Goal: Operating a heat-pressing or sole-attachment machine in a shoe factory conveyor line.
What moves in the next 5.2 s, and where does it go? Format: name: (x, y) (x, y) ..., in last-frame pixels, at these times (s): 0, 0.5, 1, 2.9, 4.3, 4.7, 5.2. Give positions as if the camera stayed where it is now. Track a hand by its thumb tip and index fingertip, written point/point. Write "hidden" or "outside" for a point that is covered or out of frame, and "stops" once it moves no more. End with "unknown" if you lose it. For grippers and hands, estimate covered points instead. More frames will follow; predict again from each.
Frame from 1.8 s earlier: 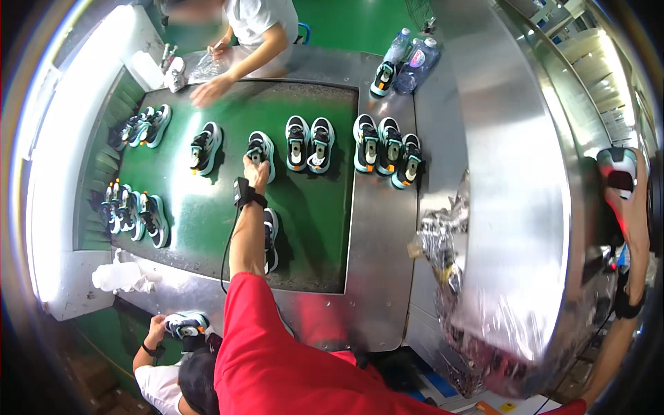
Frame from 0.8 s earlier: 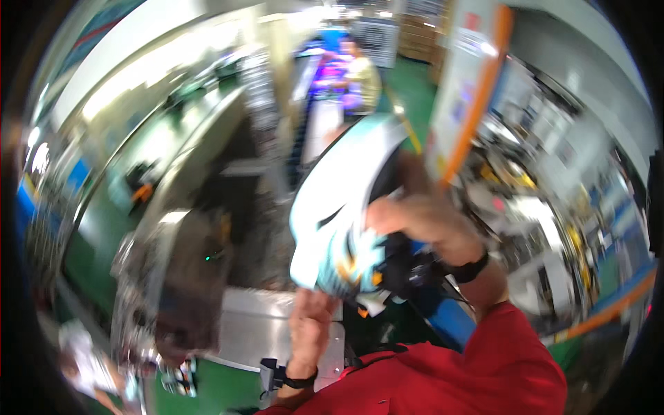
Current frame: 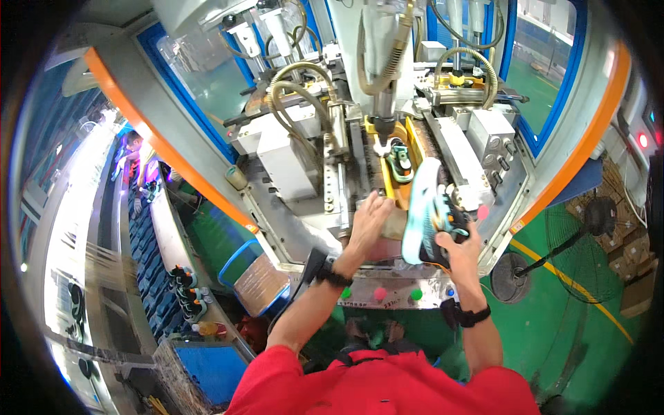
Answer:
black and teal sneaker: (434, 213) (475, 185) (383, 163) hidden hidden hidden hidden
black and teal sneaker: (399, 159) (376, 153) (275, 240) outside hidden hidden hidden
black and teal sneaker: hidden hidden hidden (110, 414) (372, 255) (475, 215) (459, 171)
black and teal sneaker: hidden hidden hidden hidden (416, 160) (416, 160) (355, 150)
left hand: (393, 202)/(381, 194) (382, 170)/(371, 166) (275, 280)/(276, 264) outside (362, 274)/(351, 249) (411, 179)/(399, 178) (384, 172)/(381, 172)
right hand: (440, 238)/(451, 215) (479, 197)/(492, 181) (380, 149)/(390, 144) unknown

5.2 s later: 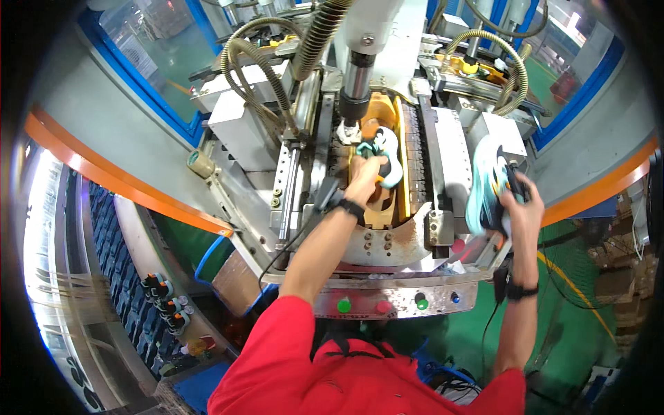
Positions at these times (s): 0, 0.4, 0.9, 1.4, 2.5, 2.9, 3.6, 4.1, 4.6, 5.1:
black and teal sneaker: (492, 187) (379, 153) (380, 151) (380, 151) hidden hidden hidden hidden hidden hidden
black and teal sneaker: (382, 156) (258, 291) (260, 383) outside outside outside hidden hidden hidden hidden
black and teal sneaker: hidden hidden hidden hidden hidden hidden outside (456, 248) (503, 221) (386, 147)
black and teal sneaker: hidden hidden hidden hidden hidden hidden hidden (438, 169) (387, 136) (283, 273)
left hand: (393, 163)/(388, 160) (268, 327)/(262, 307) (292, 378)/(289, 369) outside outside outside (208, 405)/(231, 388) (415, 237)/(397, 216) (394, 152)/(376, 142) (283, 307)/(278, 287)
right hand: (509, 200)/(517, 184) (384, 135)/(395, 129) (333, 275)/(330, 271) (287, 285)/(283, 282) unknown

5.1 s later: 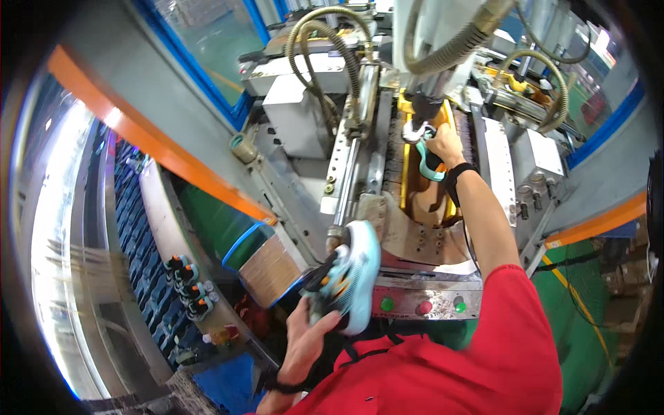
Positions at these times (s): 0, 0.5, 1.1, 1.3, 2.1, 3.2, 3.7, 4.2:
black and teal sneaker: (428, 154) (422, 172) (422, 172) (422, 172) hidden hidden hidden hidden
black and teal sneaker: (344, 278) (293, 372) outside outside outside hidden hidden hidden
black and teal sneaker: hidden hidden hidden hidden hidden outside (521, 340) (574, 262)
black and teal sneaker: hidden hidden hidden hidden hidden hidden (556, 200) (464, 157)
left hand: (334, 312)/(326, 291) (309, 376)/(303, 367) outside outside outside outside (468, 320)/(446, 275) (474, 172)/(447, 154)
right hand: (430, 138)/(442, 131) (386, 258)/(383, 255) (365, 263)/(365, 259) (373, 254)/(374, 249) unknown

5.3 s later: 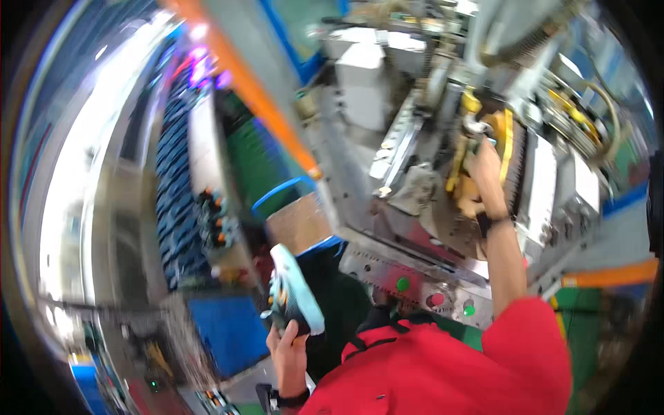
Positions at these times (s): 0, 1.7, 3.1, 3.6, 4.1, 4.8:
black and teal sneaker: hidden hidden (561, 211) (496, 149) (479, 196) (296, 327)
black and teal sneaker: (293, 293) outside hidden hidden hidden hidden
black and teal sneaker: hidden (104, 376) (469, 275) (558, 270) (516, 162) (487, 159)
left hand: (296, 322)/(292, 308) (280, 409)/outside (450, 305)/(444, 258) (499, 169)/(479, 149) (457, 215)/(458, 209) (317, 335)/(313, 327)
right hand: (471, 154)/(480, 147) (107, 372)/(101, 364) (469, 291)/(484, 265) (558, 287)/(571, 276) (522, 151)/(534, 152) (412, 243)/(412, 238)

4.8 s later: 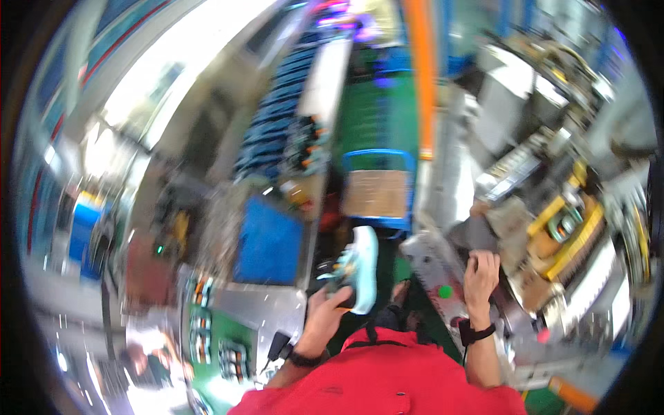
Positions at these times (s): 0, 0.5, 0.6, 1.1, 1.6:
black and teal sneaker: (353, 270) (270, 337) (258, 342) (225, 342) (219, 340)
black and teal sneaker: hidden (107, 239) (107, 239) (107, 239) (109, 217)
left hand: (350, 292)/(349, 283) (291, 334)/(295, 333) (279, 338)/(283, 338) (247, 335)/(245, 341) (245, 339)/(242, 344)
right hand: (474, 258)/(475, 254) (444, 251)/(444, 246) (410, 221)/(410, 216) (103, 212)/(93, 217) (104, 215)/(101, 208)

